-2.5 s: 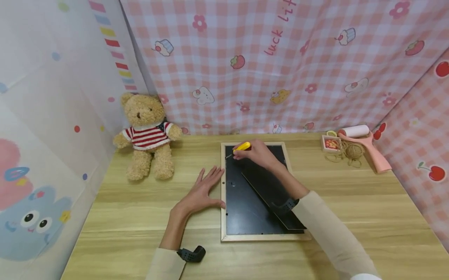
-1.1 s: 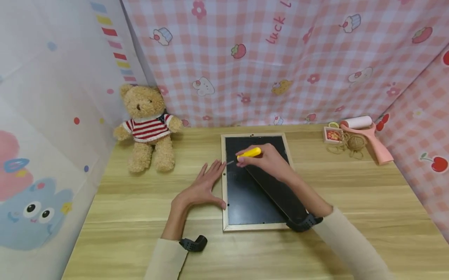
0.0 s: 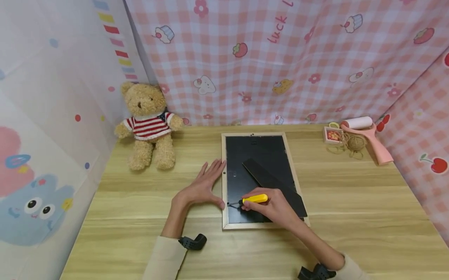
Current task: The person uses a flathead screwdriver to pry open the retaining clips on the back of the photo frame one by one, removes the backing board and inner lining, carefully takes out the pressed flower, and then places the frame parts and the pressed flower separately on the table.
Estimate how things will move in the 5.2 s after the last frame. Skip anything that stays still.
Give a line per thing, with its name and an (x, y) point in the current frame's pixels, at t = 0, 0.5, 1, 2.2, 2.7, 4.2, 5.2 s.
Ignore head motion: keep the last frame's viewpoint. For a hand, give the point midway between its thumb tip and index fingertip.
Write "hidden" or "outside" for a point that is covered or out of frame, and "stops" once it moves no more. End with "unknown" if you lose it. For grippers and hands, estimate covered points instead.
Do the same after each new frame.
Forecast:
yellow-handled flathead screwdriver: (249, 201) (246, 198) (236, 197) (225, 195) (272, 148) (297, 140) (314, 157)
left hand: (224, 179) (224, 180) (224, 179) (225, 180) (225, 188) (215, 198) (211, 184)
right hand: (242, 198) (238, 197) (229, 197) (222, 198) (264, 152) (290, 142) (306, 160)

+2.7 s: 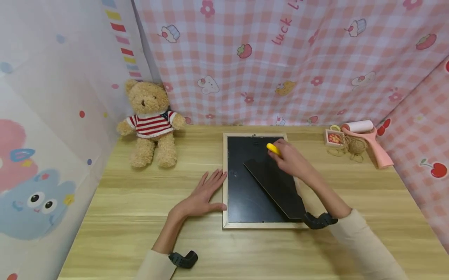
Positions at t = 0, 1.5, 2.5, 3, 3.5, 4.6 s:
yellow-handled flathead screwdriver: (274, 149) (299, 141) (315, 159) (322, 177) (326, 193) (280, 167)
left hand: (227, 188) (216, 197) (213, 183) (217, 174) stops
right hand: (265, 153) (291, 143) (307, 162) (311, 178) (314, 193) (269, 161)

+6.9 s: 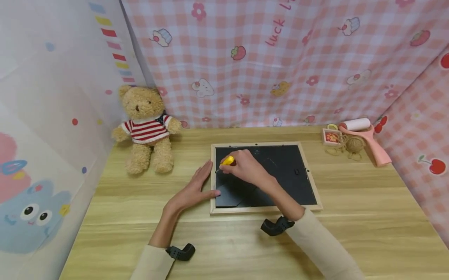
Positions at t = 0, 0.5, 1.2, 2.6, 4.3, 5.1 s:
yellow-handled flathead screwdriver: (226, 163) (226, 158) (228, 160) (261, 156) (400, 188) (411, 207)
left hand: (216, 174) (216, 174) (216, 174) (217, 175) (212, 166) (215, 150)
right hand: (220, 165) (220, 163) (222, 163) (255, 157) (357, 194) (267, 217)

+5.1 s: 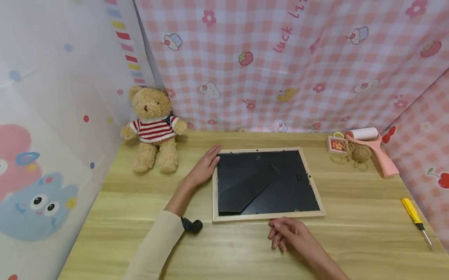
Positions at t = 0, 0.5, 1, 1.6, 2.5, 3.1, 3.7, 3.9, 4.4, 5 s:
light wooden photo frame: (264, 183) (261, 190) (259, 197) (256, 194) stops
black backing board with stand: (264, 182) (261, 189) (259, 196) (256, 193) (255, 192) stops
left hand: (219, 152) (206, 177) (208, 215) (214, 233) (220, 181) (220, 176) (224, 178) stops
right hand: (268, 222) (285, 214) (294, 203) (288, 188) (259, 178) (254, 178) (255, 177) (257, 177) (290, 175) (287, 179)

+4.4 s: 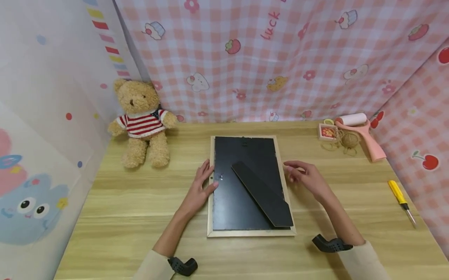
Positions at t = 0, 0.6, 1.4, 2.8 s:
black backing board with stand: (248, 182) (248, 180) (247, 179) (274, 183)
left hand: (216, 173) (215, 173) (209, 164) (235, 171)
right hand: (282, 165) (278, 169) (275, 167) (304, 173)

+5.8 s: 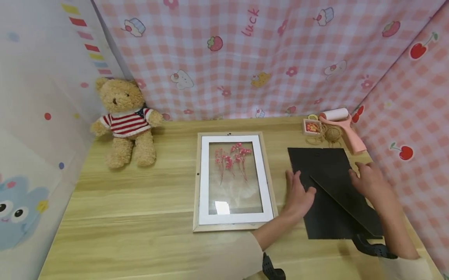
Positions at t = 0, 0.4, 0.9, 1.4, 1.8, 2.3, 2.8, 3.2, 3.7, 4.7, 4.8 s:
pink pressed flower sprig: (241, 156) (241, 156) (241, 156) (238, 154) (234, 154) (234, 153) (235, 152) (236, 151) (243, 145) (290, 123) (291, 124)
left hand: (299, 175) (235, 158) (206, 174) (201, 177) (197, 181) stops
right hand: (342, 165) (279, 165) (245, 177) (241, 175) (238, 174) (239, 174) (240, 174) (241, 173) (248, 167) (287, 142) (288, 142)

